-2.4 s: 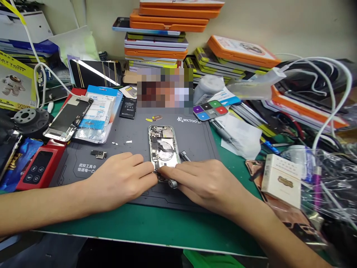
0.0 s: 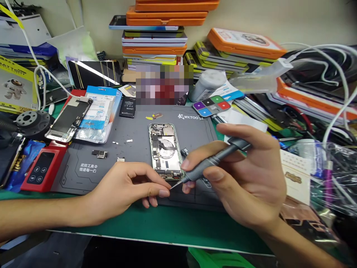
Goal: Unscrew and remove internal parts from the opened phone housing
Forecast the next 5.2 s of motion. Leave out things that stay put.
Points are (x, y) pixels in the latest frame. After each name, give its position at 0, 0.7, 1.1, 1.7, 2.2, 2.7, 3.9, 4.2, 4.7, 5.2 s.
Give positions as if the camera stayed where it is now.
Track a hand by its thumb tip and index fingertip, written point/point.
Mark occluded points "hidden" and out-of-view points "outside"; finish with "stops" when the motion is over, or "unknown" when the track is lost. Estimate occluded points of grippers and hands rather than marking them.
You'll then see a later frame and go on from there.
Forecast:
gray precision screwdriver: (211, 162) (195, 156) (193, 155) (190, 154) (184, 152) (181, 153) (205, 151) (197, 148) (190, 148) (188, 149)
left hand: (172, 193)/(168, 194) (170, 189)/(169, 192) (169, 183)/(170, 187) (168, 184)/(168, 189) (167, 182)/(167, 185) (167, 181)/(167, 183) (165, 166)/(160, 171) (165, 167)/(162, 170) (166, 172)/(165, 173) (165, 173)/(167, 174)
right hand: (206, 167)/(221, 130) (196, 154)/(199, 125) (195, 150)/(200, 122) (190, 149)/(193, 126) (186, 145)/(184, 125) (182, 145)/(180, 126) (204, 154)/(229, 132) (202, 148)/(215, 126) (196, 146)/(200, 125) (195, 146)/(198, 125)

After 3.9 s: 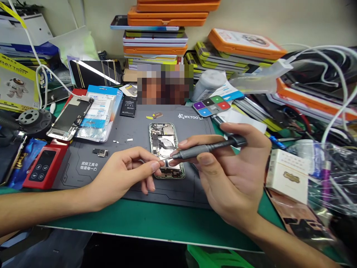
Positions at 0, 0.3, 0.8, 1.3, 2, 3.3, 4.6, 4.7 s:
gray precision screwdriver: (204, 150) (196, 147) (190, 147) (187, 148) (187, 149) (182, 164) (172, 170) (174, 169)
left hand: (165, 164)/(160, 169) (164, 165)/(162, 168) (166, 170)/(164, 171) (165, 171)/(166, 173) (165, 174)/(167, 175) (172, 223)/(170, 227) (175, 218)/(174, 221) (175, 218)/(174, 221)
right hand: (202, 152)/(227, 131) (201, 147)/(214, 126) (195, 144)/(199, 124) (194, 145)/(197, 124) (193, 146)/(195, 124) (173, 173)/(193, 153) (185, 176)/(179, 158) (186, 176)/(182, 158)

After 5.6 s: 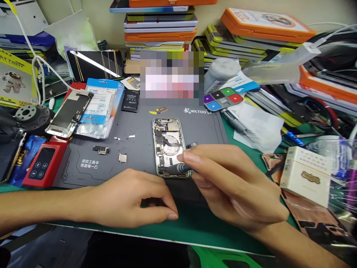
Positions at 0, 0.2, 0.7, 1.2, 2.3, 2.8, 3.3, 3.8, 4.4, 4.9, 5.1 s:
gray precision screwdriver: hidden (180, 170) (183, 170) (183, 170) (180, 169) (170, 173) (171, 172) (223, 117) (207, 125) stops
gray precision screwdriver with fluted grip: (192, 146) (192, 146) (192, 146) (192, 146) (192, 146) (192, 146) (192, 146) (192, 146) (208, 164) (240, 158) hidden
left hand: (176, 220)/(175, 220) (175, 220)/(174, 221) (173, 219)/(174, 221) (175, 220)/(174, 221) (156, 188)/(155, 183) (157, 186)/(156, 183) (157, 186)/(155, 183) (160, 186)/(159, 182) (163, 184)/(158, 182) (159, 184)/(150, 193) (160, 169)/(152, 180)
right hand: (199, 172)/(180, 157) (197, 170)/(181, 154) (199, 166)/(182, 152) (194, 167)/(178, 157) (184, 168)/(177, 151) (182, 170)/(169, 159) (184, 169)/(174, 154) (216, 125)/(210, 101) (191, 157)/(201, 156) (217, 140)/(213, 146) (216, 129)/(207, 132)

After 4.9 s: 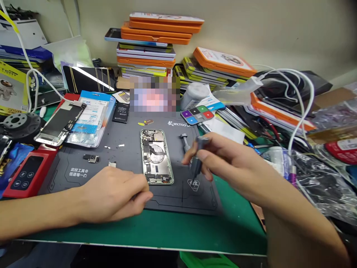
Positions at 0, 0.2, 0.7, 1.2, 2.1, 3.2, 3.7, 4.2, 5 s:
gray precision screwdriver with fluted grip: (196, 164) (187, 156) hidden hidden (180, 156) (153, 179) (173, 158) (173, 156) (179, 153)
left hand: (146, 191)/(138, 199) (147, 176)/(140, 187) (153, 195)/(153, 199) (153, 194)/(155, 200) (153, 189)/(157, 192) (135, 158)/(135, 172) (142, 161)/(145, 169) (151, 177)/(155, 179) (151, 178)/(156, 182)
right hand: (193, 150)/(191, 156) (191, 141)/(185, 144) (186, 158)/(193, 134) (180, 166)/(186, 145) (175, 160)/(176, 141) (157, 192)/(157, 177) (186, 156)/(196, 133) (179, 154)/(184, 134) (182, 153)/(181, 133)

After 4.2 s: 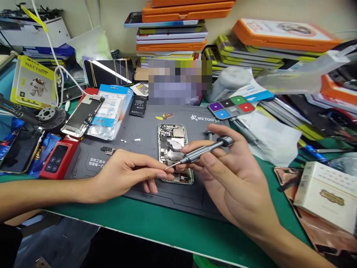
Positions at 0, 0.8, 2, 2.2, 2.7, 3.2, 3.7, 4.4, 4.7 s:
gray precision screwdriver with fluted grip: (198, 153) (199, 151) (191, 165) stops
left hand: (167, 173)/(171, 175) (167, 174)/(172, 178) (171, 194)/(169, 198) stops
right hand: (203, 151)/(210, 128) (207, 150)/(208, 127) (184, 174)/(201, 151) (194, 172)/(205, 148) (202, 171)/(204, 149) (204, 170)/(202, 149) (203, 169)/(198, 149) (196, 168)/(197, 147) (196, 169)/(198, 146)

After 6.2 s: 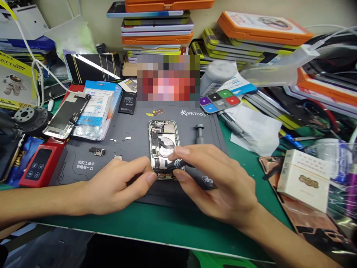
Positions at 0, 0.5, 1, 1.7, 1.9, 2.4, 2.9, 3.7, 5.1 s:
gray precision screwdriver with fluted grip: (177, 164) (205, 149) (202, 157) (199, 156) (197, 155) (191, 152) (180, 160) (168, 159) (167, 160)
left hand: (153, 177)/(141, 187) (160, 182)/(158, 182) (160, 181)/(160, 182) (162, 181)/(157, 180) (163, 184)/(157, 182) (163, 189)/(164, 182) (168, 222)/(143, 216) (167, 219)/(144, 215) (167, 218)/(144, 214)
right hand: (181, 169)/(172, 150) (194, 157)/(233, 114) (199, 167)/(232, 125) (199, 166)/(224, 127) (200, 162)/(219, 126) (200, 151)/(200, 117) (171, 171)/(190, 147) (172, 167)/(177, 142) (166, 169)/(171, 145)

